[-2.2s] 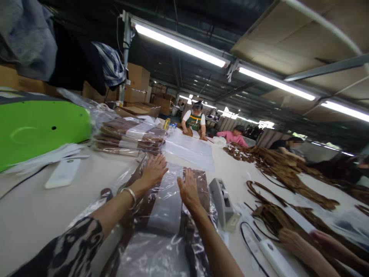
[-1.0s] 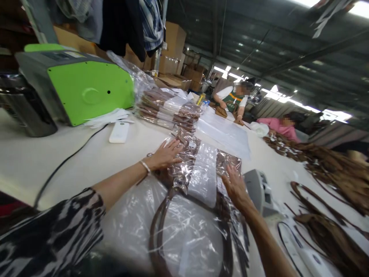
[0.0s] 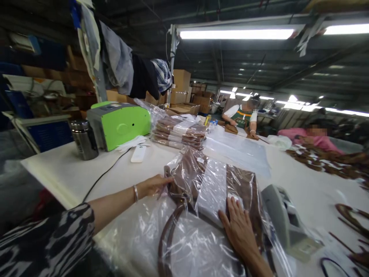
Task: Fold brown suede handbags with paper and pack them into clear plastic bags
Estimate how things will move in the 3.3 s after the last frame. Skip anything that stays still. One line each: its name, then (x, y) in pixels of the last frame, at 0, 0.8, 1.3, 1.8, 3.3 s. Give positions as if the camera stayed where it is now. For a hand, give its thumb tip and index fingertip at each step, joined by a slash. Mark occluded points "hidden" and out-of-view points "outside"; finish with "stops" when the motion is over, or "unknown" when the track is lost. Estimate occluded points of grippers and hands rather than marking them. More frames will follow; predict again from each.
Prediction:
brown suede handbag in clear plastic bag: (208, 204) (204, 194) (201, 183) (197, 204) (202, 209)
right hand: (222, 213)/(228, 200) (227, 202)/(222, 192) unknown

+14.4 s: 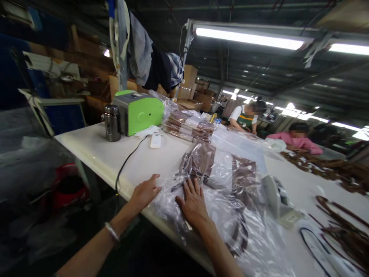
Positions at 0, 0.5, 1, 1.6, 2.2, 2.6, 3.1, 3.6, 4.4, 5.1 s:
left hand: (158, 187)/(158, 176) (149, 199)/(148, 187) (173, 182)/(172, 168) (180, 169)/(180, 171) (185, 168)/(184, 170) (185, 167)/(182, 169) (206, 173)/(206, 173) (207, 175)/(206, 175) stops
right hand: (179, 193)/(185, 180) (178, 190)/(183, 178) (176, 202)/(174, 192) (193, 181)/(194, 183) (209, 173)/(210, 179) (213, 177)/(211, 181) (217, 180)/(214, 181) (217, 184)/(218, 185) (240, 186)/(239, 187) (293, 200)/(292, 206)

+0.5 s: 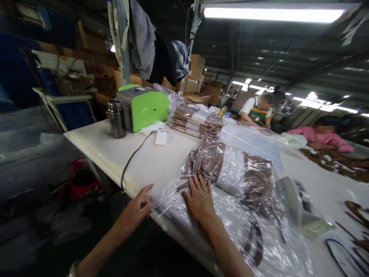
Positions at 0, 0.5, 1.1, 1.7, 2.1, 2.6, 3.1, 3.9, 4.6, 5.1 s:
left hand: (154, 200)/(153, 185) (178, 186)/(177, 168) (186, 168)/(186, 170) (192, 166)/(190, 169) (192, 165)/(188, 167) (215, 173)/(214, 172) (216, 175)/(214, 175) stops
right hand: (185, 190)/(190, 178) (182, 207)/(180, 195) (201, 184)/(201, 185) (219, 174)/(219, 179) (223, 178)/(221, 182) (227, 180)/(223, 182) (227, 185)/(228, 185) (254, 188)/(253, 189) (319, 207)/(317, 214) (337, 217)/(339, 224)

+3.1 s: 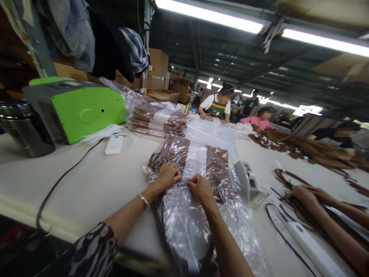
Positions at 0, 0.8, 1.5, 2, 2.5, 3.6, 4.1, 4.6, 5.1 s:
strip of clear tape: hidden hidden hidden (265, 193) hidden (190, 183) (186, 180) hidden hidden
left hand: (179, 177)/(177, 178) (179, 178)/(177, 178) (180, 177)/(176, 178) (180, 177)/(176, 180) (178, 179)/(177, 181) (178, 179)/(177, 180) (178, 178)/(177, 179) (169, 166)/(168, 160) (161, 164)/(158, 165)
right hand: (190, 185)/(191, 185) (212, 183)/(212, 184) (259, 185)/(258, 190) (269, 190)/(271, 194) unknown

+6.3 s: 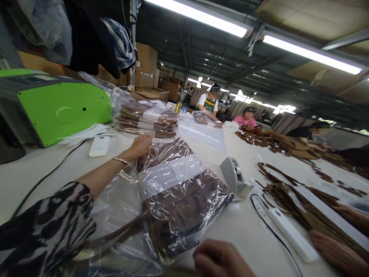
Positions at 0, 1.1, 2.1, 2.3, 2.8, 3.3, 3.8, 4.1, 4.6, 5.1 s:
brown suede handbag in clear plastic bag: (167, 189) (158, 186) (169, 187) (170, 186) (167, 188) (162, 196) (142, 208) (136, 221) (148, 208) (141, 208)

